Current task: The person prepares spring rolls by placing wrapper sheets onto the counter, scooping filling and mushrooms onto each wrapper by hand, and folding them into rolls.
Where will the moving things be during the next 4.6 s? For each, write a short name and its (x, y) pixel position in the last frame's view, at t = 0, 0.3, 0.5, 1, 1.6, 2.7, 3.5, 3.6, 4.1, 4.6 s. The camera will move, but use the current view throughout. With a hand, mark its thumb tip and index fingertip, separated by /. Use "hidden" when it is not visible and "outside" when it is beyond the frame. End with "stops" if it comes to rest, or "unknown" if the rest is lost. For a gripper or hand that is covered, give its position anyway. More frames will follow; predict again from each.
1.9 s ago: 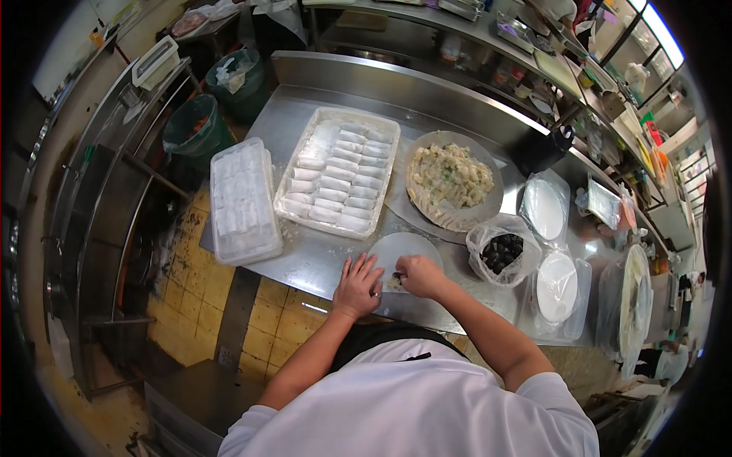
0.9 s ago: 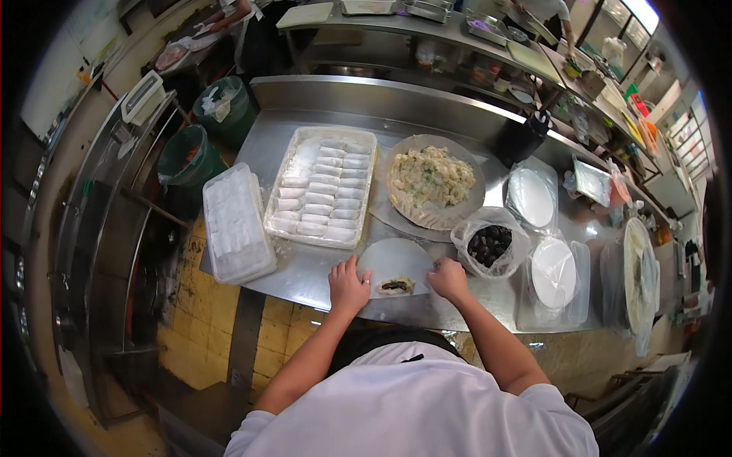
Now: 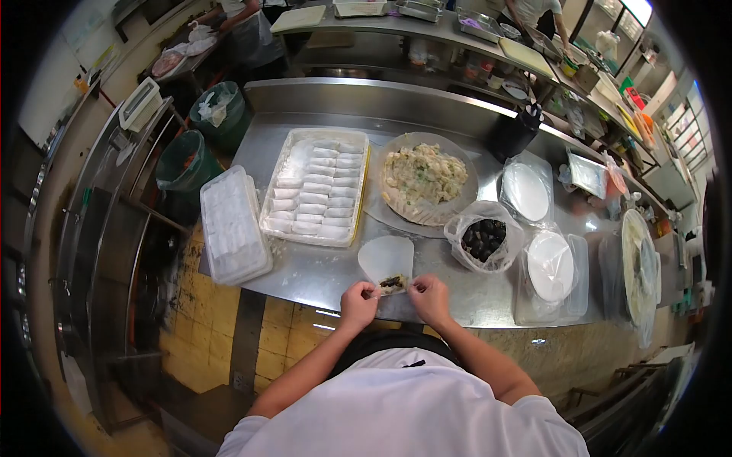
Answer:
white spring roll wrapper: (388, 265) (395, 267) (395, 268) (392, 275) (391, 295) (393, 286) (392, 282) stops
left hand: (377, 292)/(374, 292) (394, 294)/(394, 289) (392, 301)/(393, 282) (387, 310)/(390, 278) (385, 319)/(391, 305) (389, 295)/(387, 296) (384, 297)/(386, 286) (385, 292)/(387, 282) (388, 295)/(393, 279) (388, 296)/(392, 280)
right hand: (411, 288)/(413, 285) (405, 296)/(406, 291) (401, 295)/(401, 290) (400, 302)/(397, 287) (401, 320)/(398, 306) (410, 305)/(409, 286) (401, 301)/(400, 291) (400, 297)/(399, 288) (407, 257)/(419, 235) (393, 232)/(389, 213)

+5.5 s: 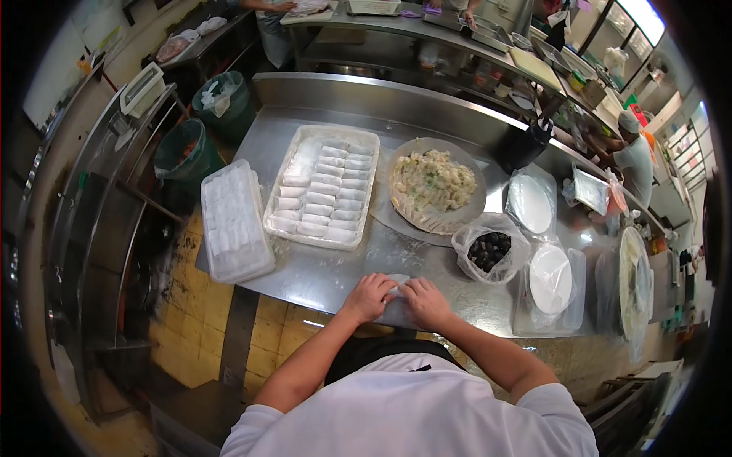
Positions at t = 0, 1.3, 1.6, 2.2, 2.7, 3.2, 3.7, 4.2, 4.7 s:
white spring roll wrapper: (397, 286) (392, 271) (340, 196) (299, 167) (302, 164) (299, 171) stops
left hand: (392, 298)/(395, 284) (364, 284)/(359, 270) (364, 285)/(358, 270) (362, 285)/(355, 270) (363, 286)/(356, 271) (365, 287)/(363, 274) (442, 306)/(446, 295) (442, 307)/(446, 296) (438, 313)/(443, 301)
right hand: (407, 305)/(401, 287) (393, 277)/(392, 258) (337, 205)/(332, 198) (294, 173)/(296, 164) (296, 171)/(300, 157) (384, 289)/(385, 281) (510, 304)/(514, 299) (537, 304)/(540, 302) (533, 308)/(538, 307)

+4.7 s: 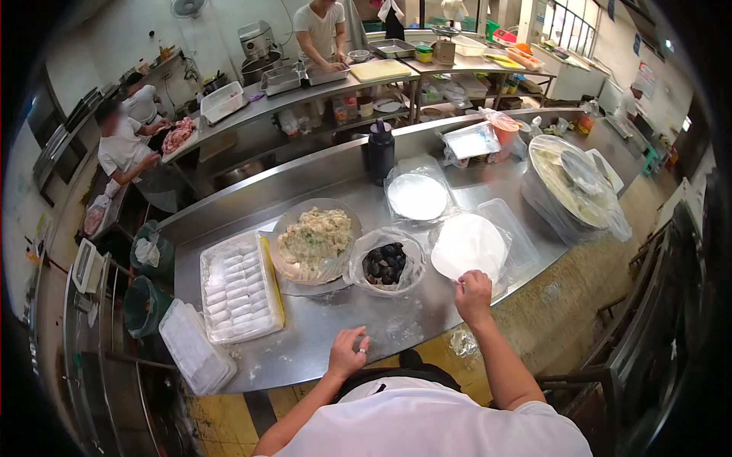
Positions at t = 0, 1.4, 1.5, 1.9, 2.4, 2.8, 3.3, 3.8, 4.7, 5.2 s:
white spring roll wrapper: (469, 248) (327, 325) stops
portion of pale filling: hidden hidden hidden hidden hidden hidden hidden (288, 264) (295, 274) (325, 346)
left hand: (367, 341)/(364, 329) (322, 352)/(316, 345) (323, 353)/(322, 344) (322, 353)/(322, 344) (322, 351)/(318, 342) (322, 351)/(318, 342) (322, 352)/(318, 343) (322, 352)/(318, 343) (322, 352)/(318, 343) (322, 353)/(311, 340)
right hand: (458, 285)/(461, 281) (353, 337)/(354, 326) (347, 353)/(338, 337) (370, 347)/(371, 327) (312, 256)/(307, 247) (310, 259)/(314, 259) (311, 271)/(317, 272) (288, 270)/(292, 272) (291, 272)/(291, 276) (326, 345)/(322, 343)

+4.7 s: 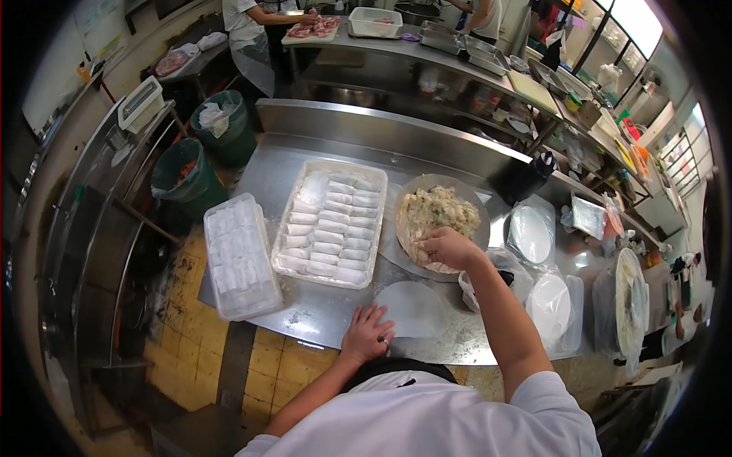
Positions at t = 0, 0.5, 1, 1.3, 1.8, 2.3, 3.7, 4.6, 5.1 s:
portion of pale filling: (422, 250) (397, 330) (402, 329) (408, 328) (403, 330) (410, 330) stops
right hand: (421, 246)/(414, 248) (399, 330)/(395, 325) (412, 334)/(409, 330) (421, 331)/(421, 328) (405, 336)/(406, 329) (420, 312)/(424, 303) (427, 334)/(425, 326) (496, 268)/(496, 265) (481, 301)/(484, 285)

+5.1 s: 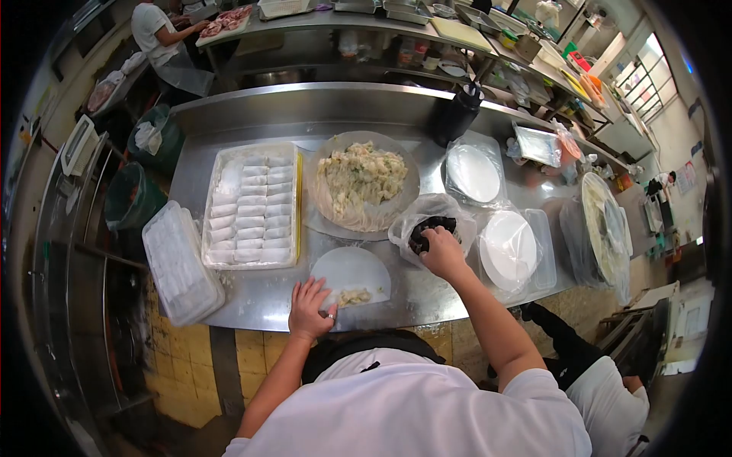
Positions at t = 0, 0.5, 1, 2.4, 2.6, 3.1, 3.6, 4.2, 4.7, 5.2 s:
dark mushroom piece: hidden hidden hidden hidden hidden hidden hidden (438, 235) (411, 279) (355, 296)
right hand: (423, 254)/(424, 236) (425, 252)/(418, 250) (424, 251)/(417, 246) (430, 238)/(433, 237) (439, 237)/(441, 223) (452, 223)/(449, 221) (444, 234)/(443, 227) (439, 232)/(439, 228) (414, 279)/(409, 276) (364, 298)/(359, 292)

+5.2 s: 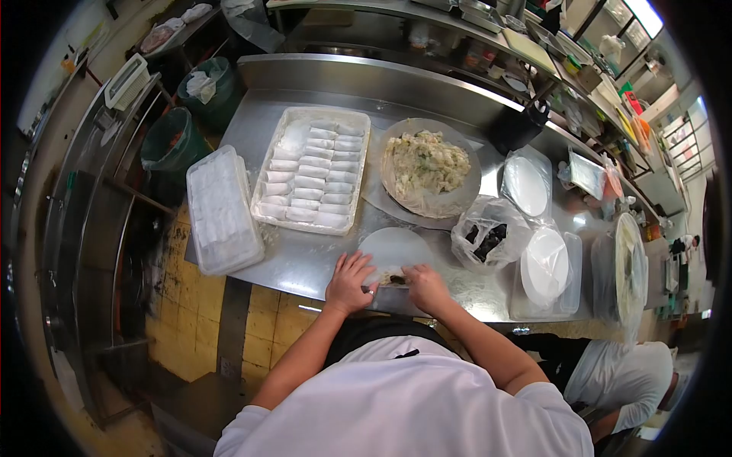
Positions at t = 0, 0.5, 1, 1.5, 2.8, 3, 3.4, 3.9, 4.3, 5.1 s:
white spring roll wrapper: (396, 255) (396, 255) (396, 255) (397, 257) (396, 261) (395, 261) (394, 268) (397, 286) (399, 280) (400, 273)
left hand: (374, 285)/(374, 269) (374, 284)/(374, 269) (374, 286)/(375, 270) (365, 261)/(357, 252) (388, 293)/(389, 271) (385, 292)/(386, 266) (385, 304)/(392, 273) (386, 315)/(395, 299) (395, 295)/(395, 291) (393, 284)/(397, 272)
right hand: (408, 281)/(404, 275) (405, 281)/(404, 278) (403, 284)/(400, 281) (429, 273)/(435, 270) (401, 287)/(401, 283) (398, 288)/(398, 284) (399, 295)/(397, 279) (405, 315)/(403, 303) (407, 300)/(408, 292) (406, 287)/(406, 278)

